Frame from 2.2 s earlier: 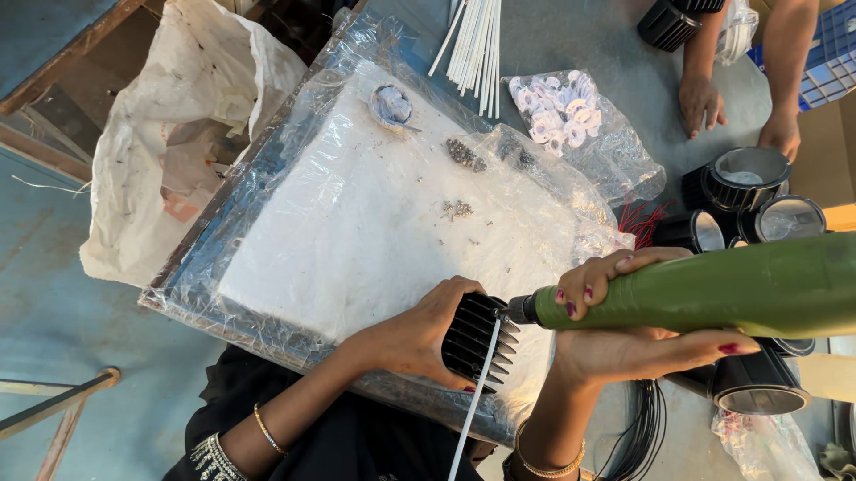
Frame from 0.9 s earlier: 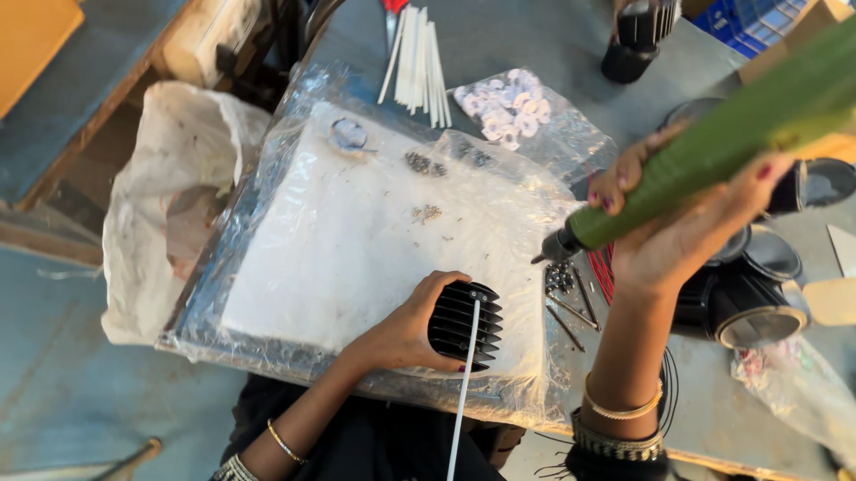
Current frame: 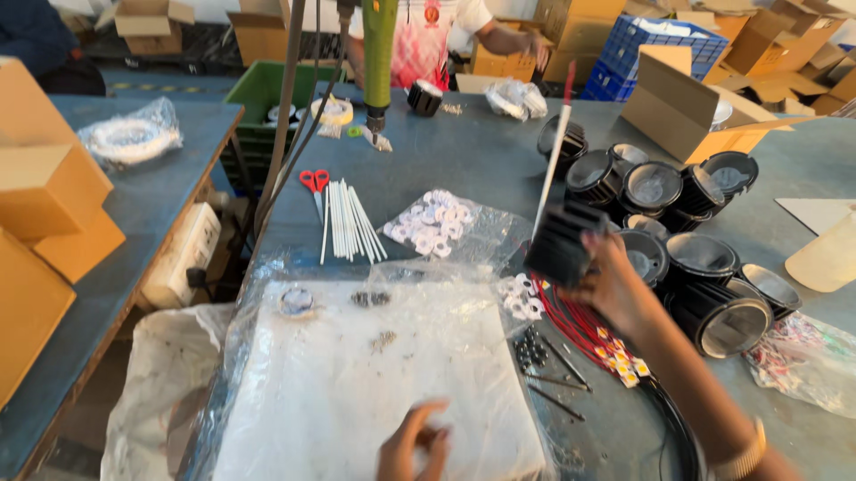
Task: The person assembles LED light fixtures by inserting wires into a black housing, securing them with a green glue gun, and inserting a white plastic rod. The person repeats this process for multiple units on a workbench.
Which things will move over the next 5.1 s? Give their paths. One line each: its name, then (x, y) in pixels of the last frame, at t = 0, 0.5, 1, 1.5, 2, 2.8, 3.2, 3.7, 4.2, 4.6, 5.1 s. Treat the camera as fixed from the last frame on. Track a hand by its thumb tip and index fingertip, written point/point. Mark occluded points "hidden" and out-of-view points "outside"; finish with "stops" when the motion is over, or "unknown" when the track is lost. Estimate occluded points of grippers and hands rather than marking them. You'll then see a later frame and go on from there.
black finned housing with white sleeve: (564, 244) (515, 179) (501, 184) stops
black finned housing: (637, 263) (637, 263) (637, 263) (637, 280) (582, 384) (464, 438) stops
LED chip with red and black wires: hidden hidden hidden hidden hidden (657, 393) (682, 359) outside outside (352, 442) (358, 454)
left hand: (446, 425)/(437, 393) (332, 320)/(320, 307) (334, 344)/(328, 333) (385, 440)/(382, 428) outside/(381, 476) (387, 478)/(383, 459) outside/(356, 457) outside outside (338, 447)/(332, 460) (342, 454)/(336, 463)
right hand: (594, 244)/(593, 234) (491, 168)/(544, 148) (509, 192)/(520, 161) (646, 255)/(660, 248) (589, 355)/(589, 345) (670, 398)/(669, 386) (706, 376)/(710, 369) outside outside (329, 340)/(325, 312) (320, 324)/(320, 312)

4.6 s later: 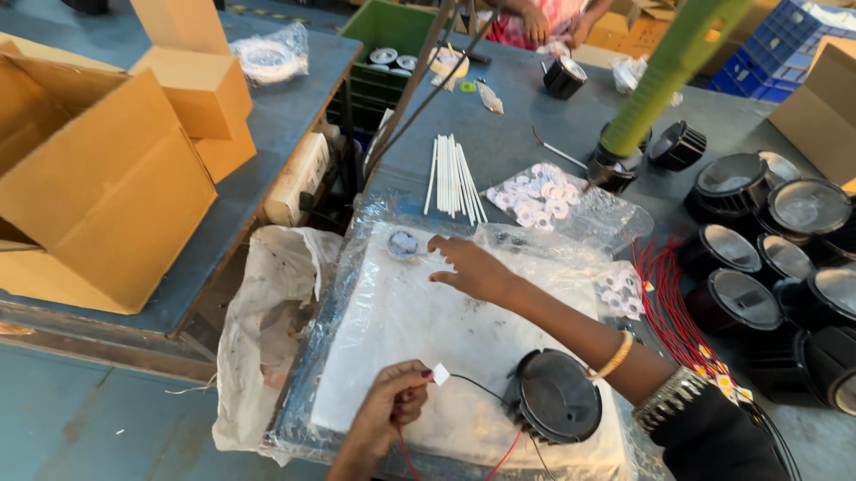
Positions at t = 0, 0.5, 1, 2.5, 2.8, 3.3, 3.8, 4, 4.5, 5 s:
LED chip with red and black wires: (440, 374) (444, 386) (449, 391) (448, 389) (449, 390) (449, 392) (450, 390) (450, 391) (449, 384) (445, 379)
small paste applicator stick: (420, 254) (418, 255) hidden (416, 251) (414, 253) (423, 254) (412, 255) (411, 255) (417, 249) (439, 252)
right hand: (430, 278)/(430, 252) (420, 263)/(421, 252) (413, 248)/(404, 243) (426, 248)/(420, 248) (426, 251)/(420, 250) (432, 252)/(426, 251) (420, 254)/(415, 256) (417, 254)/(413, 258) (426, 247)/(421, 248) (444, 251)/(439, 251)

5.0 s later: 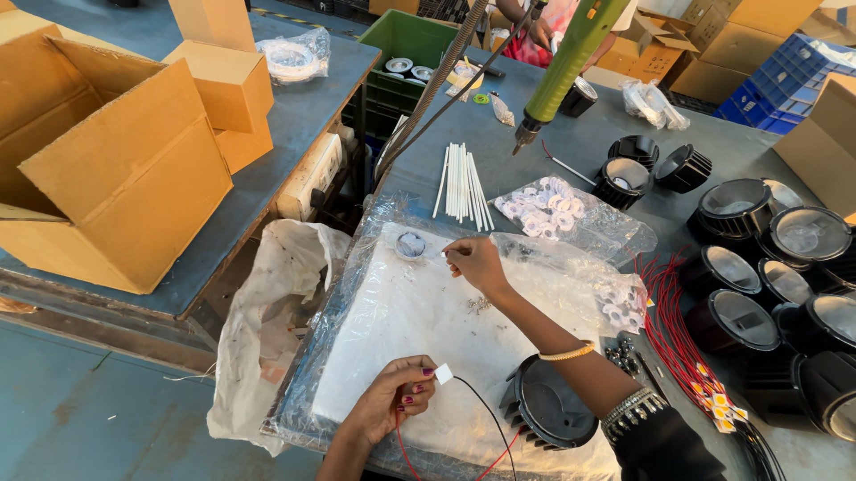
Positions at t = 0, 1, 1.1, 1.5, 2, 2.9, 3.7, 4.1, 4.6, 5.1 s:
LED chip with red and black wires: (443, 374) (447, 372) (450, 373) (455, 375) (456, 379) (423, 374) (471, 423) (572, 455) (551, 414) (547, 413)
small paste applicator stick: (444, 253) (477, 373) (478, 377) (464, 384) (469, 396) (427, 254) hidden hidden hidden hidden
left hand: (428, 370)/(427, 377) (432, 383)/(443, 383) (435, 384)/(446, 384) (439, 386)/(449, 389) (441, 387)/(450, 393) (404, 380)/(414, 383) (450, 423)/(458, 424) (536, 451)/(549, 440) (513, 396)/(503, 394) outside/(534, 473)
right hand: (449, 253)/(444, 253) (484, 391)/(483, 377) (483, 395)/(484, 382) (476, 417)/(476, 400) (488, 431)/(478, 404) (436, 260)/(433, 254) (512, 480)/(479, 424) outside/(583, 449) (585, 444)/(552, 412) (602, 404)/(589, 393)

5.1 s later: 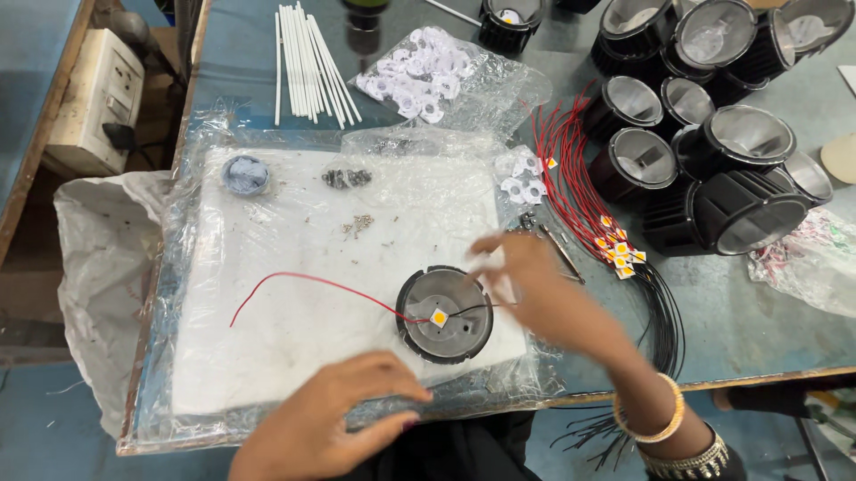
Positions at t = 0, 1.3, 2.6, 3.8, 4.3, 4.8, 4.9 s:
black finned housing: (444, 314) (423, 362) (434, 362) stops
LED chip with red and black wires: (439, 318) (439, 318) (425, 366) stops
left hand: (405, 421)/(414, 397) (435, 413)/(388, 318) (415, 384)/(422, 338) (418, 384)/(421, 347) (426, 385)/(420, 335) (420, 382)/(423, 349) (420, 379)/(421, 354)
right hand: (492, 292)/(478, 286) (424, 354)/(423, 343) (483, 326)/(480, 323) (477, 373)/(469, 335) (444, 416)/(464, 323) (416, 423)/(480, 322) (416, 417)/(472, 324)

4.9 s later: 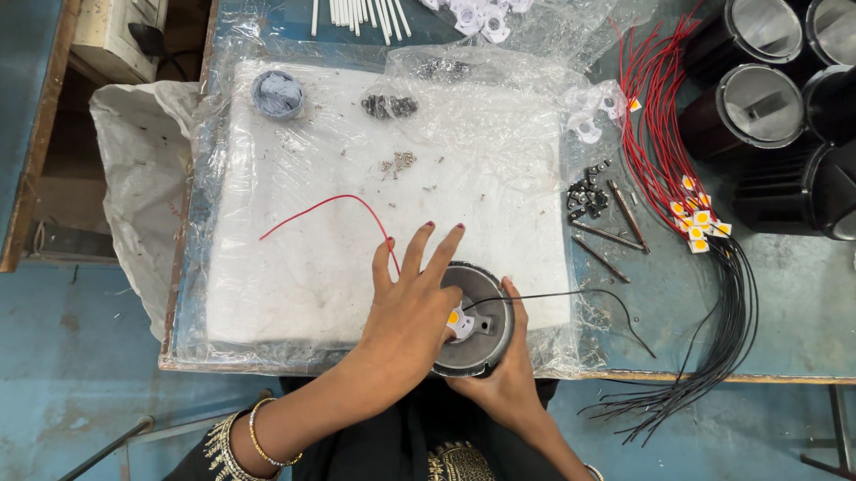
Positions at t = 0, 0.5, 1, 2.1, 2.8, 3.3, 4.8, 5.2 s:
left hand: (446, 336)/(451, 311) (442, 338)/(451, 302) (433, 333)/(454, 300) (429, 344)/(458, 306) (433, 332)/(455, 303) (438, 326)/(462, 295) (454, 328)/(461, 303) (455, 328)/(460, 306)
right hand: (439, 371)/(509, 284) (469, 380)/(471, 269) (478, 378)/(448, 269) (474, 379)/(452, 267) (411, 177)/(395, 164) (383, 156)/(384, 148) (473, 339)/(472, 332) (469, 340)/(477, 336)

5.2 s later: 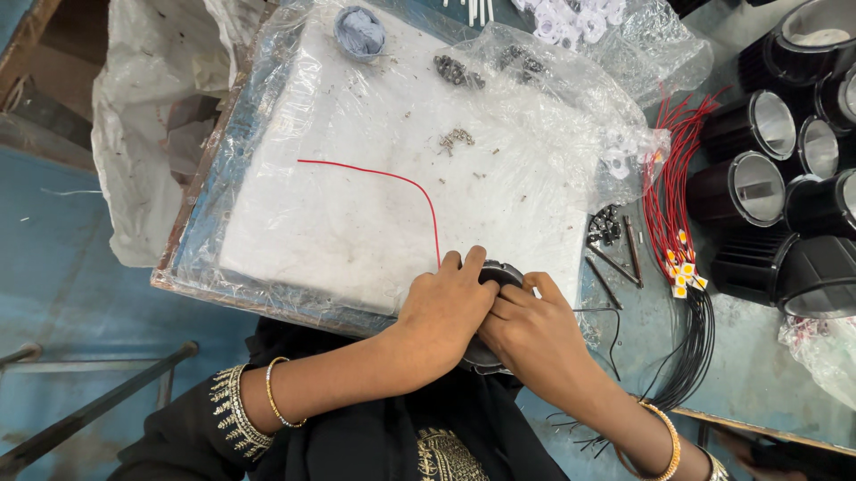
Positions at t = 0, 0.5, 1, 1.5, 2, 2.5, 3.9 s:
right hand: (482, 332)/(490, 329) (482, 330)/(495, 331) (511, 335)/(504, 318) (495, 328)/(491, 321) (500, 330)/(491, 322) (783, 93)/(801, 48) (812, 464)/(657, 336)

